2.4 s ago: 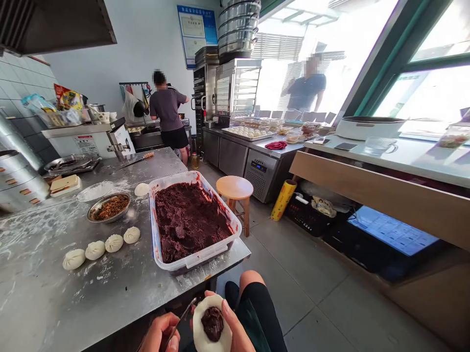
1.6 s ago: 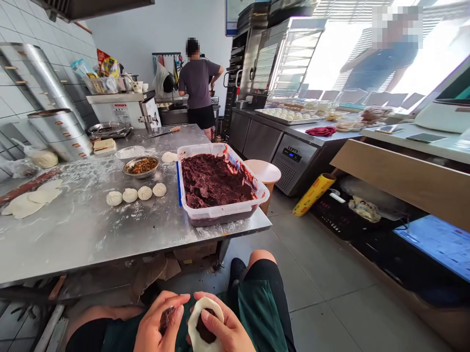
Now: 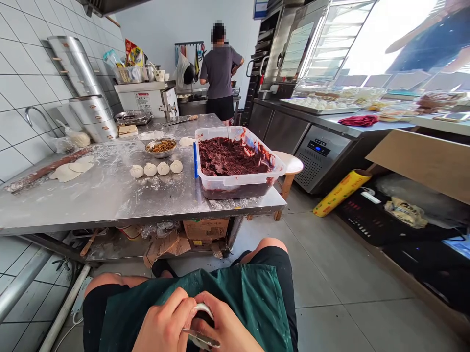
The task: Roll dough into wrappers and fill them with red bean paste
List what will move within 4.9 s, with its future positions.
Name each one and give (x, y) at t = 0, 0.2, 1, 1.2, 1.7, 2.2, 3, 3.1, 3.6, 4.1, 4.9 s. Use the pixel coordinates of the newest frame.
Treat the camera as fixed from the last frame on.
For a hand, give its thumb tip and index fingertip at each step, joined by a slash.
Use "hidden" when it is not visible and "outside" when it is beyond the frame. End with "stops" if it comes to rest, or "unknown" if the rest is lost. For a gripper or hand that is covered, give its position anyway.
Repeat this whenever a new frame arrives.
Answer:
metal filling spatula: (201, 339) (206, 339) (202, 331) (202, 337) (205, 336) (199, 326) (206, 336) (207, 332) (204, 338) (202, 341) (207, 338)
left hand: (191, 310)/(197, 310) (192, 311)/(199, 306) (182, 307)/(196, 296) (181, 311)/(196, 302) (185, 313)/(198, 306) (190, 305)/(197, 297) (185, 311)/(199, 302) (184, 312)/(200, 299) (188, 309)/(200, 303) (193, 309)/(201, 306) (185, 314)/(201, 300)
right hand: (195, 319)/(193, 316) (197, 321)/(193, 315) (192, 307)/(191, 308) (192, 304)/(190, 308) (197, 315)/(192, 314) (199, 305)/(192, 302) (196, 308)/(195, 307) (196, 312)/(194, 308) (196, 308)/(194, 310) (205, 279)/(195, 305) (203, 276)/(193, 304)

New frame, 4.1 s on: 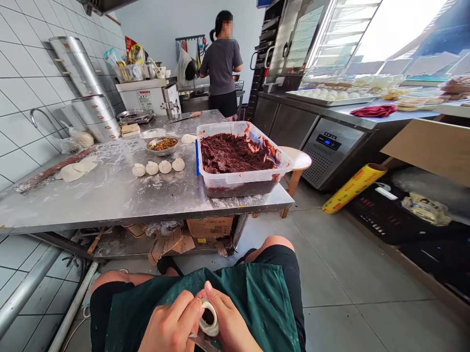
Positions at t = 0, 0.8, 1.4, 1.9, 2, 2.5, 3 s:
metal filling spatula: (205, 344) (210, 342) (205, 345) (200, 348) (195, 348) (194, 349) (186, 348)
left hand: (195, 310)/(204, 307) (187, 316)/(204, 301) (184, 317)/(203, 303) (182, 322)/(204, 306) (184, 323)/(205, 309) (185, 323)/(204, 309) (186, 319)/(200, 316)

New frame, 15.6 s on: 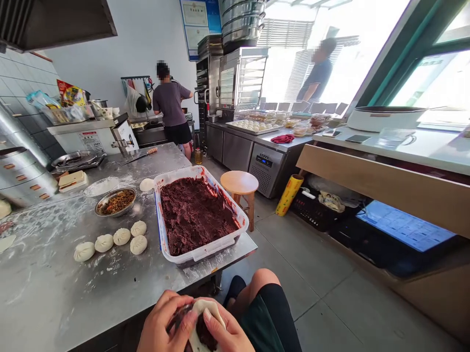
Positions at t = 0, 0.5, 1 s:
metal filling spatula: (178, 319) (176, 321) (187, 334)
dough wrapper with red bean paste: (207, 328) (200, 334) (202, 336)
left hand: (194, 314)/(193, 312) (190, 318)/(191, 317) (187, 323)/(196, 320)
right hand: (211, 306)/(198, 306) outside/(188, 316) (199, 340)/(190, 326)

